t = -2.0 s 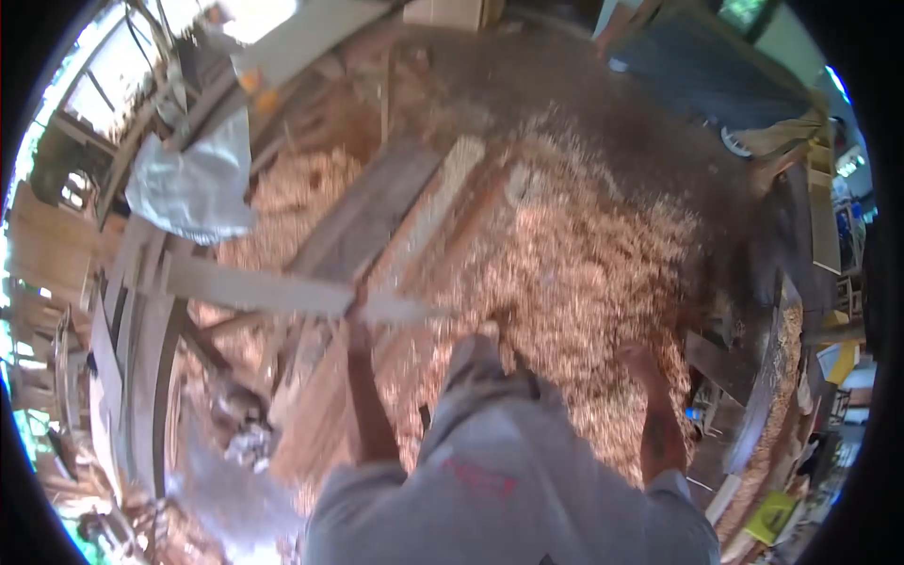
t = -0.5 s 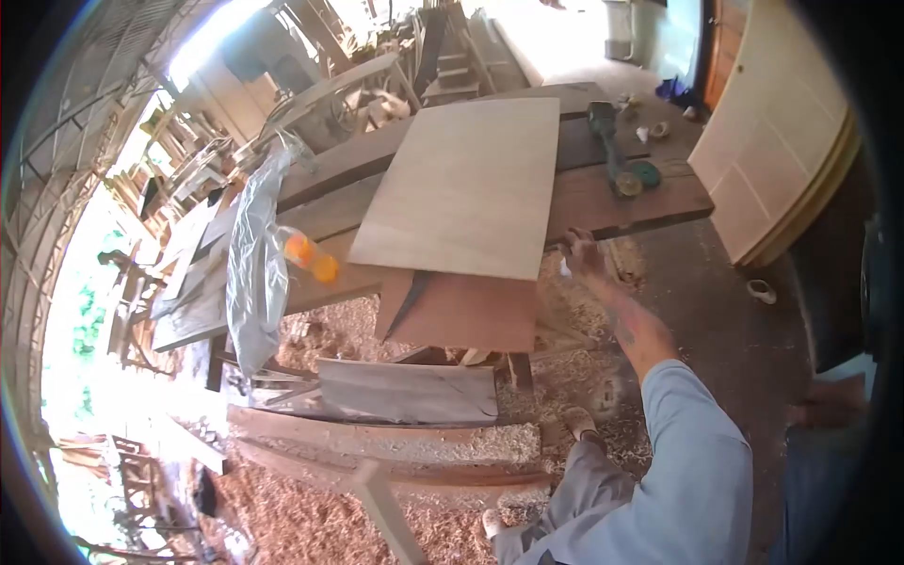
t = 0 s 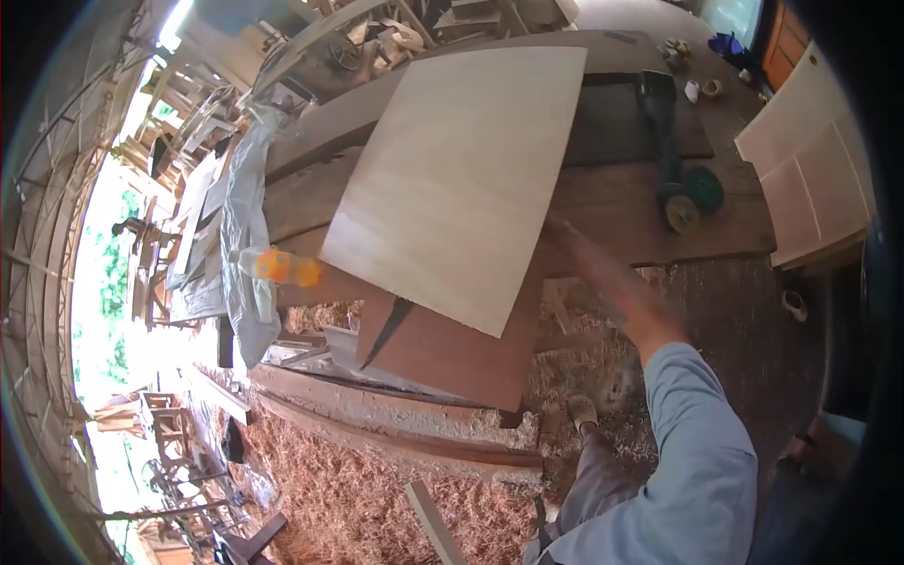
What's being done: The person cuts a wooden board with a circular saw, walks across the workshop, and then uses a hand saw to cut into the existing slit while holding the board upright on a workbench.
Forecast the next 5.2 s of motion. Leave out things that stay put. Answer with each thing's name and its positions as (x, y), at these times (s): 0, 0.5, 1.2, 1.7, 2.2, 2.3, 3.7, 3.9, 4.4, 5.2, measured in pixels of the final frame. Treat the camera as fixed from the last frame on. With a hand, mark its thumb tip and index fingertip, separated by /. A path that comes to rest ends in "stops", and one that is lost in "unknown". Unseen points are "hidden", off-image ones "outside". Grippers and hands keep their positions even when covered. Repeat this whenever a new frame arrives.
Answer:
pale wooden board with a slit: (438, 530) (433, 542) (465, 561) outside outside outside outside outside (201, 546) (189, 543)
hand saw with wooden handle: (393, 319) (393, 319) (427, 288) (500, 314) outside outside (231, 490) (238, 490) (213, 460) (182, 481)
left hand: (478, 542)/(463, 538) (475, 540)/(464, 538) outside outside outside outside outside (229, 560)/(231, 562) (200, 539)/(200, 542) (189, 534)/(189, 535)
right hand: (519, 233)/(516, 204) (534, 190)/(526, 165) (574, 179)/(552, 167) (633, 270)/(596, 252) (541, 544)/(531, 523) outside (235, 483)/(236, 478) (259, 465)/(262, 461) (234, 446)/(234, 442) (176, 475)/(176, 474)

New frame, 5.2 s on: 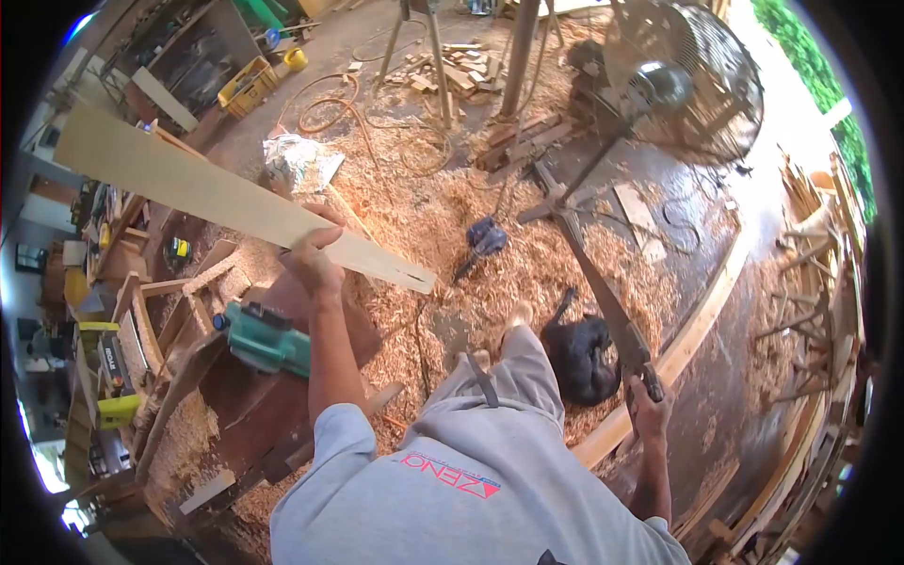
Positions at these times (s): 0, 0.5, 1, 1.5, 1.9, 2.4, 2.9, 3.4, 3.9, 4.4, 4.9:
pale wooden board with a slit: (261, 215) (213, 139) (208, 83) (207, 20) outside outside outside outside outside outside outside
hand saw with wooden handle: (610, 308) (511, 103) (377, 32) (345, 1) outside outside outside outside outside stops
left hand: (331, 228)/(321, 210) (259, 129)/(243, 118) (238, 74)/(230, 75) (227, 17)/(223, 16) outside outside outside outside outside outside outside
right hand: (635, 374)/(636, 378) (553, 132)/(555, 134) (399, 32)/(408, 36) outside/(361, 1) outside outside outside outside outside outside outside

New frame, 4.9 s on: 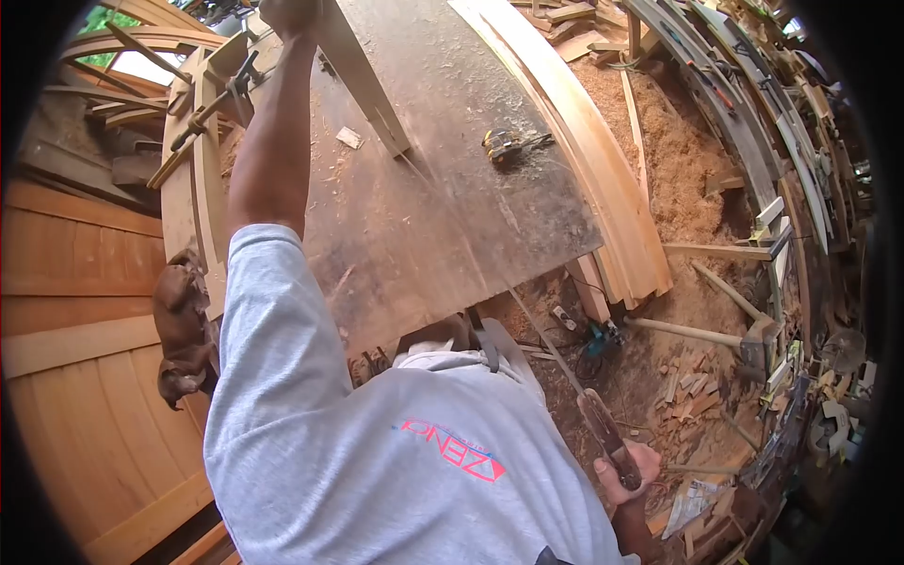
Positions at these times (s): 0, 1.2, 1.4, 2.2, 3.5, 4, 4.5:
pale wooden board with a slit: (340, 49) (338, 46) (338, 42) (339, 46) hidden (353, 75) (349, 61)
hand saw with wooden handle: (544, 339) (536, 348) (543, 345) (534, 350) hidden (480, 277) (477, 268)
right hand: (596, 460)/(614, 459) (587, 467)/(601, 470) (587, 467)/(601, 470) (574, 462)/(588, 462) unknown

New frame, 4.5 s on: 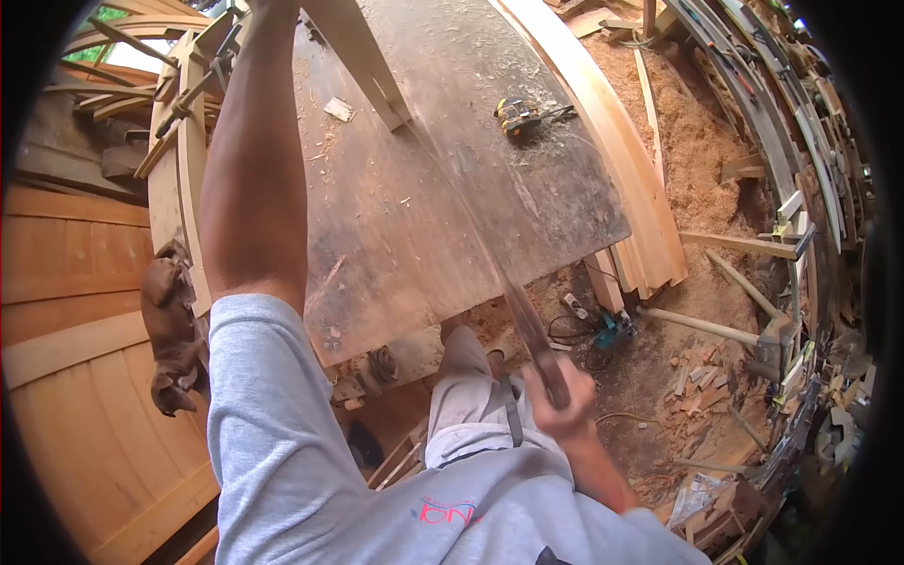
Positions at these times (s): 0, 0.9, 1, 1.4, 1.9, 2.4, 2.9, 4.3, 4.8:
pale wooden board with a slit: (334, 12) outside outside outside outside outside (334, 5) hidden (334, 13)
hand saw with wooden handle: (493, 263) (486, 243) (445, 168) (473, 229) (450, 197) (434, 166) (443, 188) hidden (483, 254)

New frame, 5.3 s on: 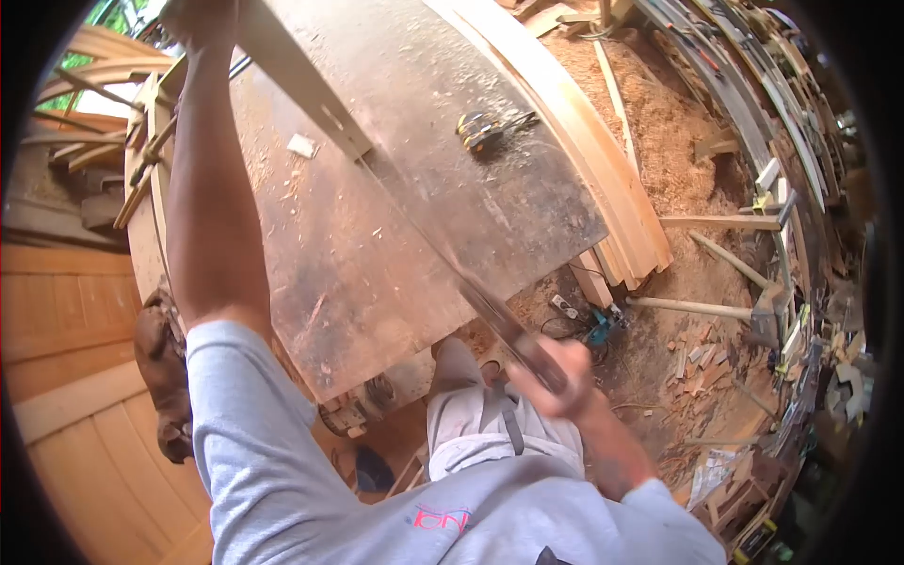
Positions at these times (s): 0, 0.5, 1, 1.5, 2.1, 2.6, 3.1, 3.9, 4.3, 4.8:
pale wooden board with a slit: (275, 49) (258, 39) (258, 40) (251, 32) outside (342, 23) (350, 85) (335, 73) (343, 87) (346, 105)
hand saw with wooden handle: (449, 261) (393, 193) (393, 192) (401, 211) (474, 252) (504, 316) (512, 331) (429, 224) (477, 297) (482, 284)
left hand: outside outside outside outside outside outside (337, 5)/(329, 8) (329, 1)/(329, 7) (333, 10)/(330, 7) (339, 10)/(332, 11)
right hand: (509, 363)/(509, 351) (459, 315)/(464, 304) (456, 323)/(454, 302) (459, 327)/(463, 323) (535, 384)/(547, 379) (558, 442)/(568, 439) (577, 474)/(590, 472) (479, 319)/(485, 315) (520, 384)/(523, 380) (537, 406)/(542, 402)

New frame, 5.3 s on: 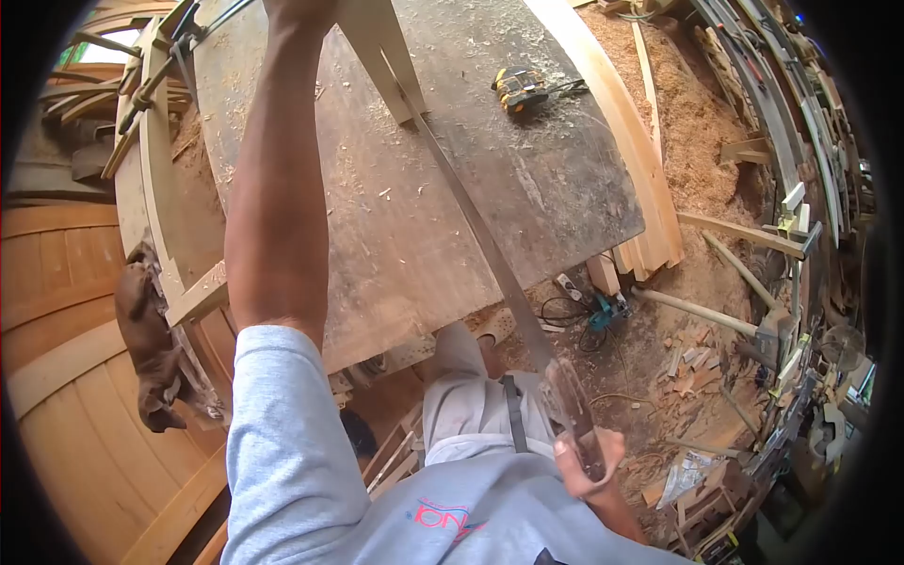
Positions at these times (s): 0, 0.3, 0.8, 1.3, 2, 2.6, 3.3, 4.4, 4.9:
pale wooden board with a slit: (371, 28) (379, 16) (416, 1) (507, 77) (520, 101) (509, 64) (499, 55) (527, 76) (516, 73)
hand saw with wooden handle: (511, 290) (451, 172) (502, 219) (558, 316) (520, 230) (541, 306) (548, 358) (545, 312) (540, 302)
right hand: (552, 422)/(553, 411) (496, 280)/(500, 278) (529, 320)/(536, 327) (592, 446)/(596, 442) (539, 330)/(545, 338) (563, 400)/(565, 398) (573, 450)/(576, 439) (566, 410)/(566, 405) (563, 400)/(566, 390)

